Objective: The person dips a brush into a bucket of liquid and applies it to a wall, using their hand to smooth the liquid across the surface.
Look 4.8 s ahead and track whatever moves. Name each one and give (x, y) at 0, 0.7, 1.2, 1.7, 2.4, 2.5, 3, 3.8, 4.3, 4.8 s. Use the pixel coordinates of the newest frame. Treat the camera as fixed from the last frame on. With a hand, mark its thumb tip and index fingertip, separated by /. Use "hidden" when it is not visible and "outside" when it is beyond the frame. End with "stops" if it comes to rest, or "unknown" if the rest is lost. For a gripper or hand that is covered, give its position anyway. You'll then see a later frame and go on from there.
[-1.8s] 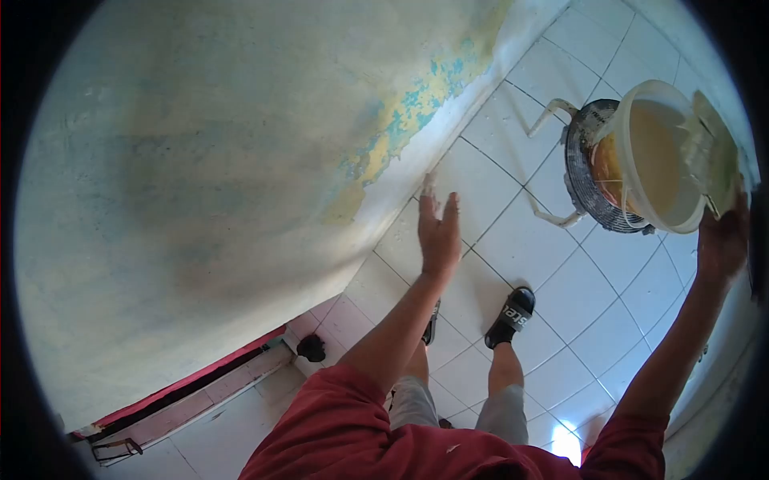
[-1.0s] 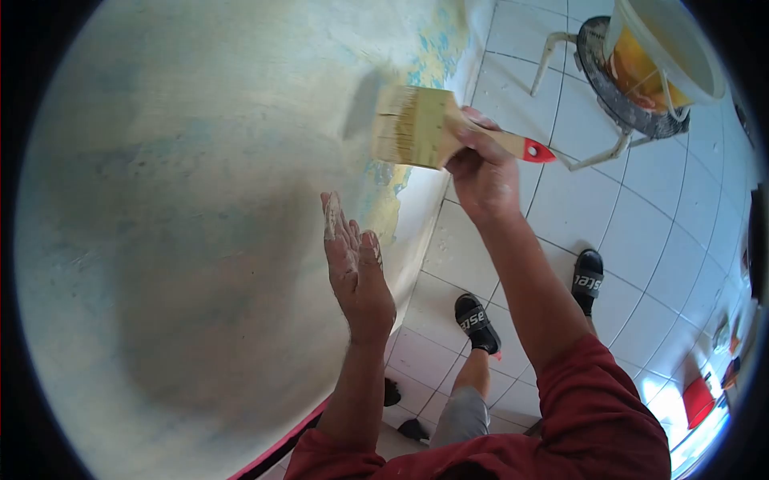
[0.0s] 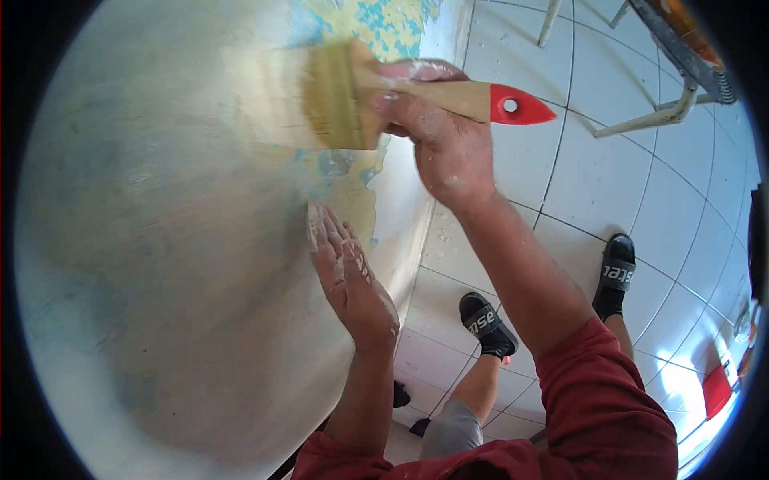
wide wooden paintbrush with red-tipped handle: (384, 96) (423, 112) (465, 142) (450, 133) (476, 136) (468, 159) (478, 107) (471, 142) (447, 236) (495, 159)
left hand: (346, 241)/(319, 207) (406, 237)/(354, 210) (397, 235)/(346, 212) (394, 233)/(347, 210) (383, 231)/(340, 208) stops
right hand: (389, 107)/(391, 89) (409, 124)/(409, 114) (459, 143)/(459, 137) (445, 137)/(447, 124) (472, 135)/(474, 131) (464, 159)/(464, 156) (475, 99)/(479, 108) (467, 139)/(473, 145) (443, 231)/(447, 238) (490, 160)/(493, 153)

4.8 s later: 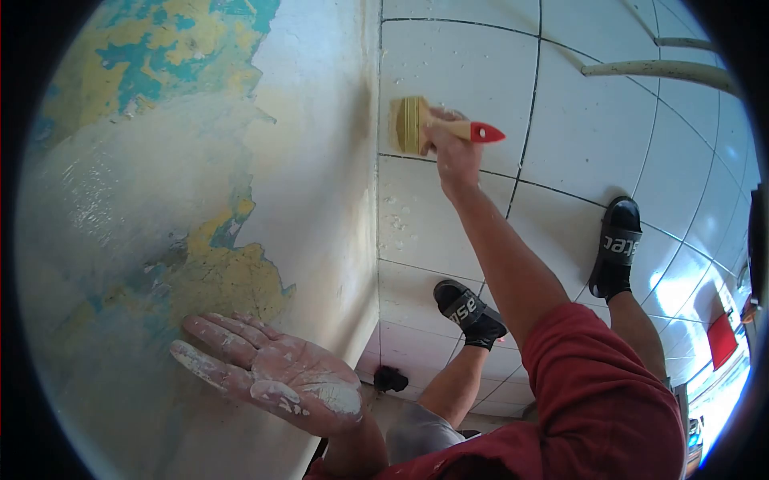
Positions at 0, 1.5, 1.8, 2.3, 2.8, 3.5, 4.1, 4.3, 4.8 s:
wide wooden paintbrush with red-tipped handle: (435, 126) (286, 123) hidden hidden hidden hidden (394, 242) (353, 201) outside
left hand: (242, 394)/(180, 343) (235, 365)/(194, 332) (232, 380)/(223, 323) unknown
right hand: (428, 128)/(431, 116) (269, 128)/(273, 111) unknown

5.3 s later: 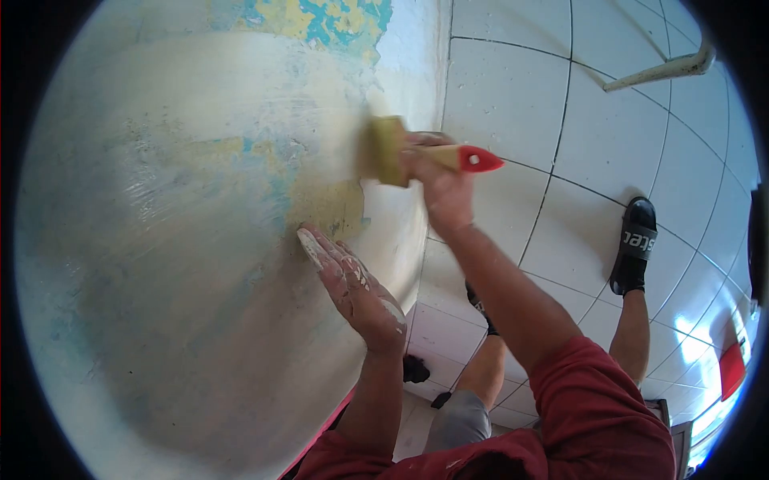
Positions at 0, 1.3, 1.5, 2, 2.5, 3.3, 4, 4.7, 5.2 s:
wide wooden paintbrush with red-tipped handle: (416, 154) (415, 159) (456, 146) (439, 149) (96, 289) hidden hidden (513, 171) (457, 170)
left hand: (338, 262)/(305, 233) (341, 263)/(307, 230) (346, 267)/(306, 234) (326, 274)/(293, 244) (344, 247)/(324, 233) unknown
right hand: (409, 156)/(411, 143) (408, 168)/(406, 162) (449, 144)/(454, 138) (433, 142)/(437, 138) (76, 311)/(83, 258) unknown

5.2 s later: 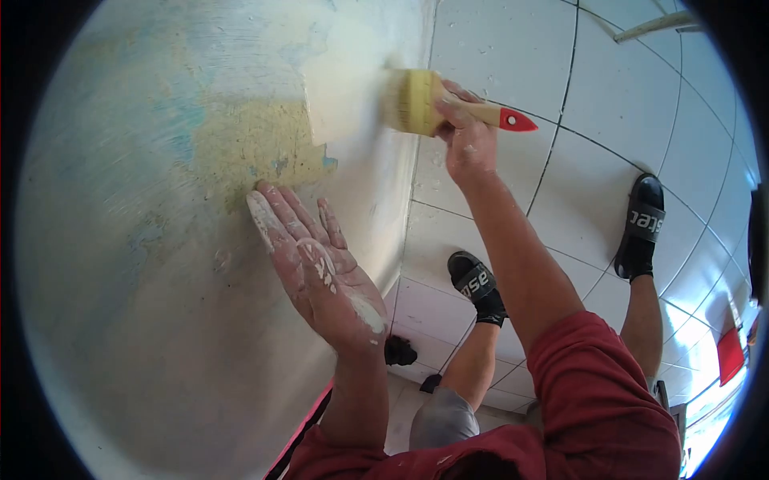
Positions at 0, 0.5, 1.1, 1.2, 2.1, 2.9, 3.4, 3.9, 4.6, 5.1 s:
wide wooden paintbrush with red-tipped handle: (445, 107) (384, 111) (454, 95) (441, 90) (166, 91) hidden (240, 75) hidden (108, 76) hidden
left hand: (294, 241)/(259, 197) (284, 276)/(248, 222) (309, 253)/(269, 209) (293, 256)/(259, 206) (248, 304)/(231, 244) (203, 386)/(192, 310) (184, 401)/(169, 325) outside/(128, 401) (173, 463)/(152, 384) unknown
right hand: (442, 98)/(445, 85) (364, 123)/(349, 94) (443, 85)/(450, 79) (429, 83)/(434, 76) (128, 100)/(175, 41) unknown

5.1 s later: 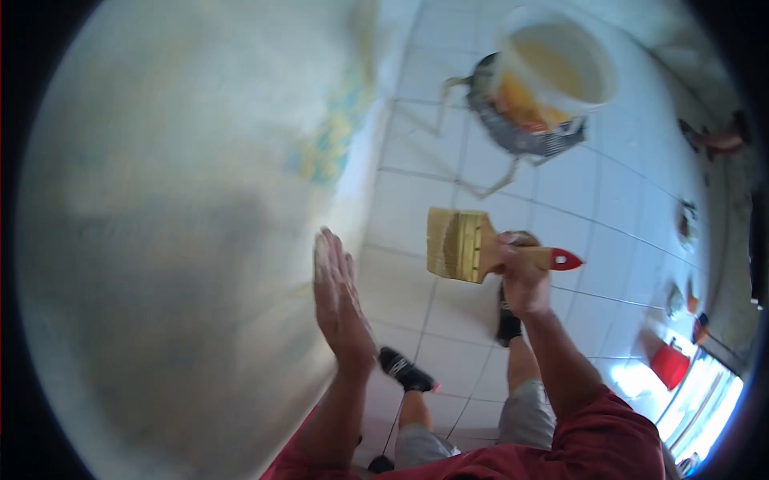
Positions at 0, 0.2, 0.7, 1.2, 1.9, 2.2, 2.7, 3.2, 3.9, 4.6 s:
wide wooden paintbrush with red-tipped handle: (499, 250) (690, 116) (553, 56) (609, 43) (377, 289) (377, 287) (359, 293) (362, 290) (337, 299) (312, 301)
left hand: (338, 278)/(317, 237) (502, 108)/(464, 65) (575, 83)/(531, 35) (562, 133)/(526, 92) (323, 344)/(304, 324) (315, 331)/(298, 310) (316, 336)/(292, 315) (313, 334)/(288, 314) (287, 354)/(275, 322) (262, 379)/(244, 345)
right hand: (508, 250)/(506, 238) (716, 142)/(706, 109) (555, 64)/(556, 67) (660, 36)/(639, 18) (382, 289)/(380, 278) (373, 286)/(375, 279) (354, 296)/(353, 289) (357, 289)/(357, 284) (331, 304)/(337, 295) (306, 306)/(309, 301)

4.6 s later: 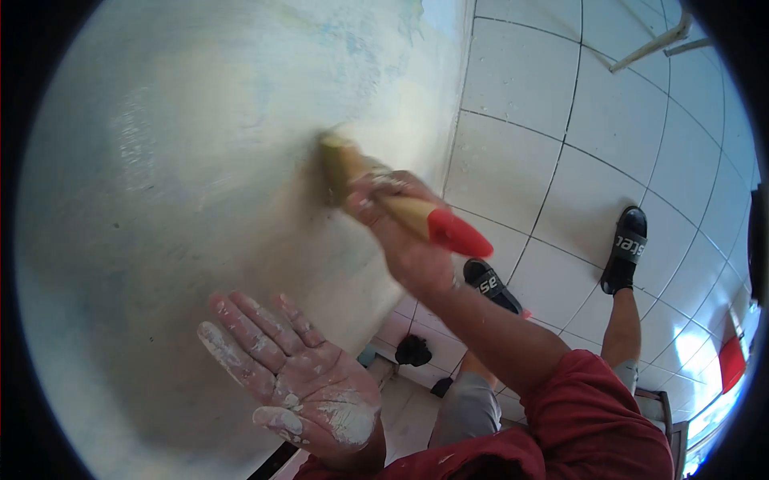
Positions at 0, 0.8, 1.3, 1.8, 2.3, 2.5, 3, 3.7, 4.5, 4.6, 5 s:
wide wooden paintbrush with red-tipped handle: (375, 192) (377, 185) (406, 168) (414, 221) (313, 338) (375, 213) (305, 232) (413, 301) outside outside outside
left hand: (250, 424)/(217, 321) (253, 457)/(208, 354) (270, 472)/(211, 375) (276, 479)/(220, 382) unknown
right hand: (362, 205)/(368, 191) (355, 188)/(358, 182) (413, 178)/(417, 163) (406, 220)/(405, 214) (307, 352)/(308, 333) (381, 253)/(402, 205) (264, 239)/(294, 228) (394, 309)/(410, 281) outside outside outside

